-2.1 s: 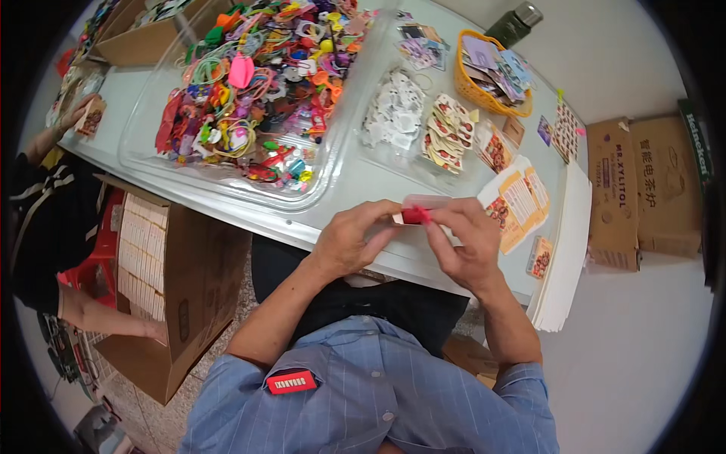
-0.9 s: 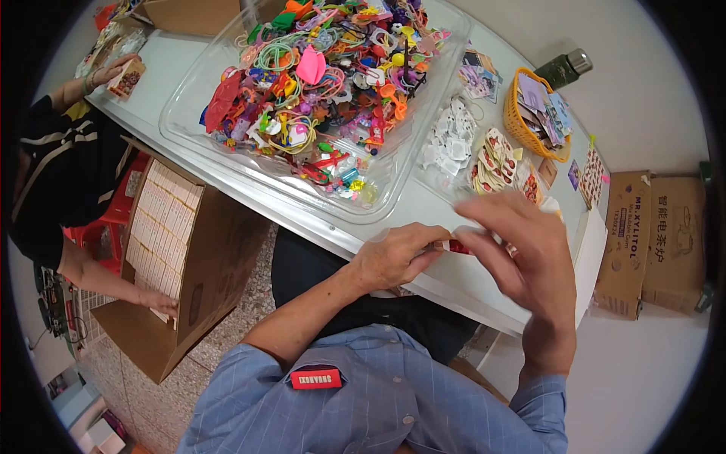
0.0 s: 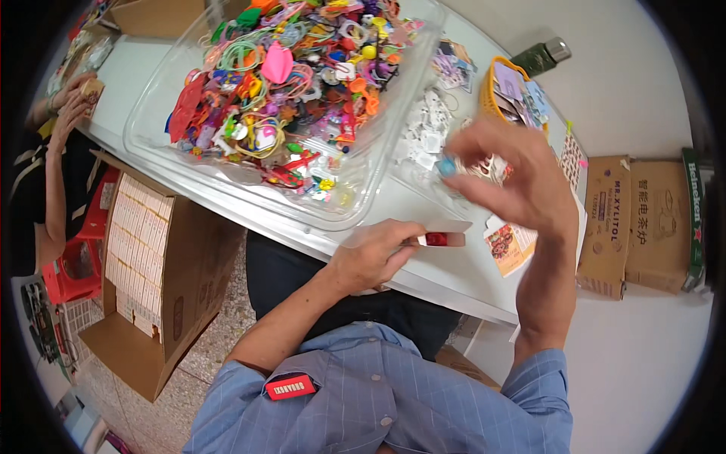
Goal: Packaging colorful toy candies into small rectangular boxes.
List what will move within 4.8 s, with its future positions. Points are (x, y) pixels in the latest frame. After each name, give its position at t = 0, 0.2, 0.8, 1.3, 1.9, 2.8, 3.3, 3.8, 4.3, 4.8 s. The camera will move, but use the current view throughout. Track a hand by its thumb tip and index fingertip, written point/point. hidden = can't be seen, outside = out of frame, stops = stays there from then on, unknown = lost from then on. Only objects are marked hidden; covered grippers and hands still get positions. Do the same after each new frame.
small orange printed box: (442, 236) (442, 237) (431, 236) (431, 240) (433, 248) (433, 242) (434, 229) (548, 285) stops
small orange printed box: (507, 246) (507, 246) (507, 246) (507, 246) (507, 246) (507, 246) (507, 246) (507, 246) (529, 244) (526, 262)
small light blue toy: (447, 166) (467, 240) hidden hidden hidden hidden hidden hidden hidden hidden
left hand: (411, 251)/(419, 231) (409, 252)/(418, 230) (402, 251)/(406, 225) (410, 241)/(418, 229) (415, 256)/(430, 243) (412, 250)/(424, 241) (408, 238)/(417, 227) (437, 254)/(440, 225) (409, 236)/(411, 223) (420, 256)/(417, 217)
right hand: (457, 184)/(452, 157) (472, 250)/(471, 230) (462, 238)/(449, 224) (444, 242)/(437, 230) (438, 268)/(440, 249) (437, 259)/(440, 244) (425, 252)/(454, 228) (535, 295)/(554, 291) (495, 260)/(523, 238) (511, 260)/(520, 250)

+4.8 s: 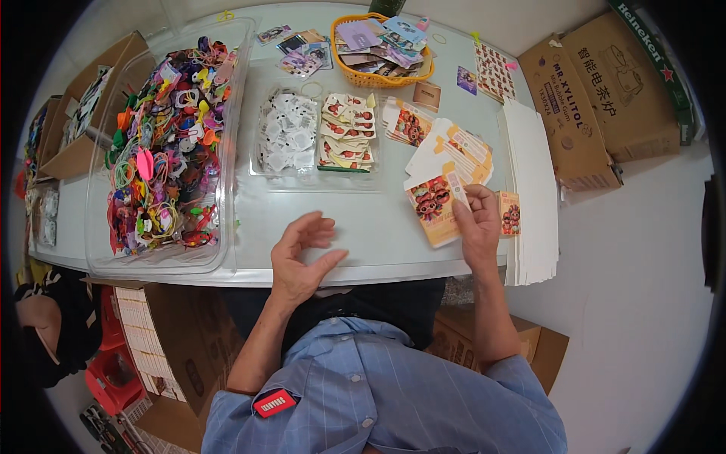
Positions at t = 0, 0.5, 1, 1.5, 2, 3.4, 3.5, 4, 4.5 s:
small orange printed box: (438, 207) (323, 248) (342, 225) (349, 240) (350, 236) (325, 244) (321, 240) (325, 235) (318, 224)
left hand: (339, 248)/(322, 213) (345, 274)/(337, 211) (326, 241)/(312, 223) (333, 252)/(336, 239) (333, 248)/(338, 229) (310, 237)/(305, 221) (312, 242)/(294, 216) (314, 261)/(306, 236) (320, 252)/(301, 226)
right hand: (451, 205)/(459, 190) (348, 263)/(347, 238) (360, 230)/(364, 205) (364, 250)/(362, 236) (366, 250)/(359, 238) (362, 271)/(361, 275) (372, 267)/(368, 266) (435, 109)/(438, 81) (439, 109)/(438, 78)

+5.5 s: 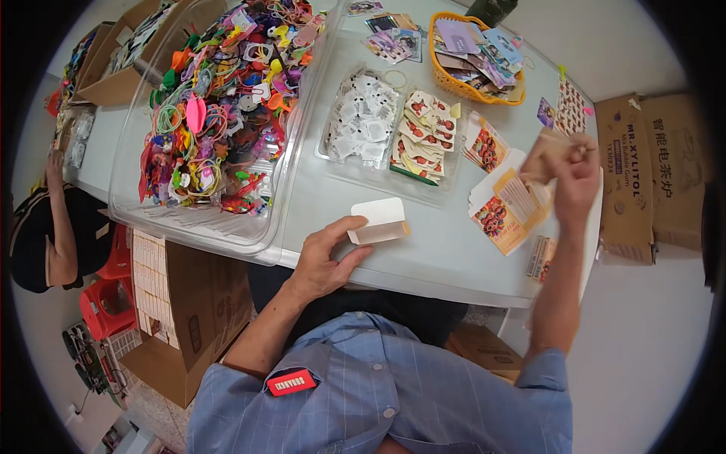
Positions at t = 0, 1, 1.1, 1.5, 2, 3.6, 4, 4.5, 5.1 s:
small orange printed box: (379, 225) (389, 223) (388, 223) (392, 220) (392, 219) (397, 222) (397, 218) stops
brown card: (548, 157) (392, 223) (390, 222) (396, 218) (396, 218) hidden hidden hidden hidden
small white candy packet: hidden hidden hidden hidden hidden (392, 122) (416, 114) (410, 100) (424, 172)
left hand: (363, 252)/(360, 220) (370, 248)/(371, 210) (369, 250)/(371, 210) (373, 248)/(372, 207) (375, 247)/(373, 206) (382, 250)/(386, 213) (380, 248)/(381, 207) (380, 247)/(378, 204) (379, 246)/(377, 202)
right hand: (549, 158)/(564, 136) (424, 219)/(425, 196) (446, 171)/(450, 149) (428, 145)/(428, 127) (433, 141)/(435, 137) (396, 126)/(395, 116) (395, 116)/(397, 111) (403, 111)/(403, 112) (423, 175)/(420, 172)

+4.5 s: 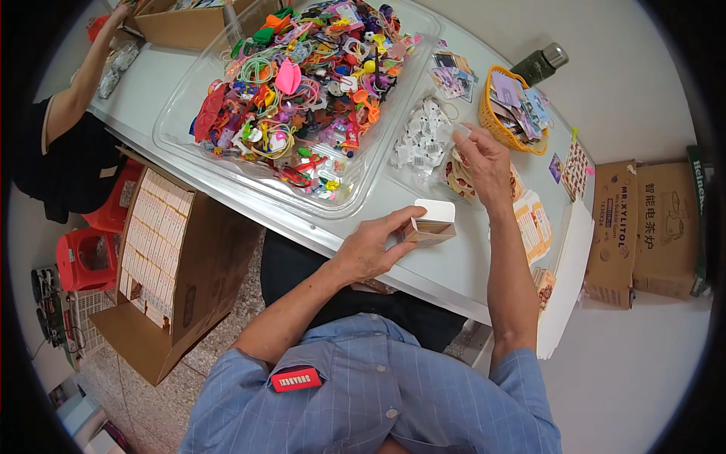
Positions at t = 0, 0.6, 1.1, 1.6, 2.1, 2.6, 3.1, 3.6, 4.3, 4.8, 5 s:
small white candy packet: (462, 131) (471, 189) (461, 212) hidden hidden hidden hidden hidden hidden hidden hidden
small dark toy trinket: hidden hidden hidden hidden hidden hidden (351, 99) (424, 137) (444, 228) hidden hidden
right hand: (455, 138)/(452, 138) (470, 191)/(467, 188) (462, 221)/(455, 211) (461, 169)/(467, 153) (356, 100)/(361, 81) (349, 78)/(353, 74) (356, 101)/(357, 92) (435, 137)/(440, 135) (447, 231)/(451, 220) (471, 223)/(469, 213) (447, 231)/(442, 220)

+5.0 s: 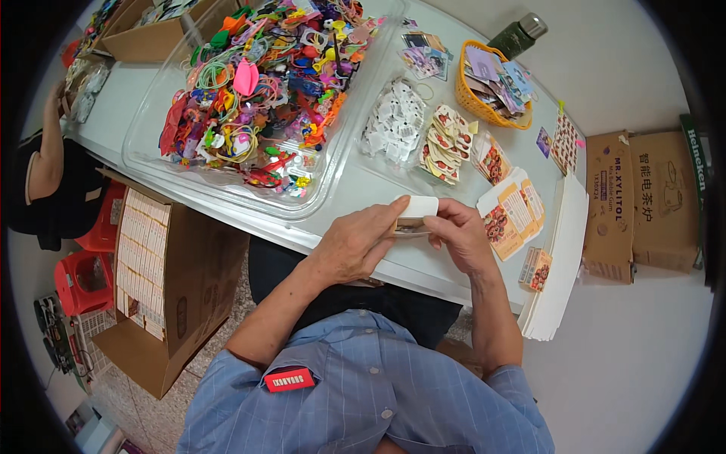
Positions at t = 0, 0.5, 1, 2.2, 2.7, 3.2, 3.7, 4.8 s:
small orange printed box: (415, 218) (411, 233) (411, 235) (405, 225) (545, 267) stops
left hand: (390, 241)/(406, 199) (401, 247)/(406, 238) (396, 241)/(409, 226) (387, 239)/(399, 230) (405, 237)/(404, 207) (381, 228)/(383, 220) (379, 234)/(381, 227) (386, 236)/(384, 228)
right hand: (430, 218)/(424, 207) (428, 235)/(423, 226) (426, 247)/(423, 235) (404, 249)/(417, 224) (515, 274)/(549, 268) (550, 200)/(556, 195) (510, 202)/(525, 179) (500, 160)/(502, 151)

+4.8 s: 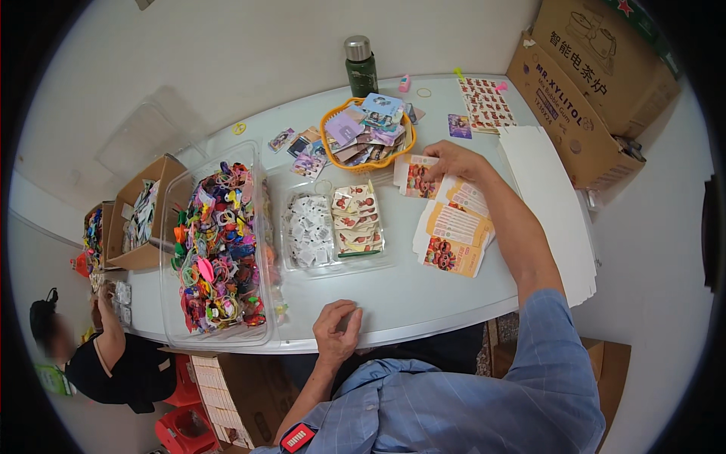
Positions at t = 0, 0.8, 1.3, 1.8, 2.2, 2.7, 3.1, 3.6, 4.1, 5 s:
small orange printed box: (420, 178) (437, 228) (433, 248) (374, 306) (345, 322) (344, 299) (343, 307) (347, 315) (348, 313) (354, 321)
small bunch of flat orange box blanks: (413, 177) (443, 237) (440, 260) (400, 284) (385, 282) stops
left hand: (359, 312)/(353, 308) (356, 309)/(353, 304) (351, 306)/(345, 297) (379, 337)/(364, 289) (364, 334)/(352, 312) (338, 314)/(316, 301) (341, 317)/(330, 306) (337, 325)/(327, 310) (342, 323)/(337, 309) (337, 322)/(331, 303)
right hand: (425, 180)/(424, 170) (447, 224)/(446, 206) (447, 238)/(445, 231) (394, 296)/(381, 294) (362, 337)/(360, 329) (361, 307)/(358, 282) (364, 311)/(355, 296) (364, 320)/(356, 308) (363, 321)/(353, 312) (373, 326)/(364, 321)

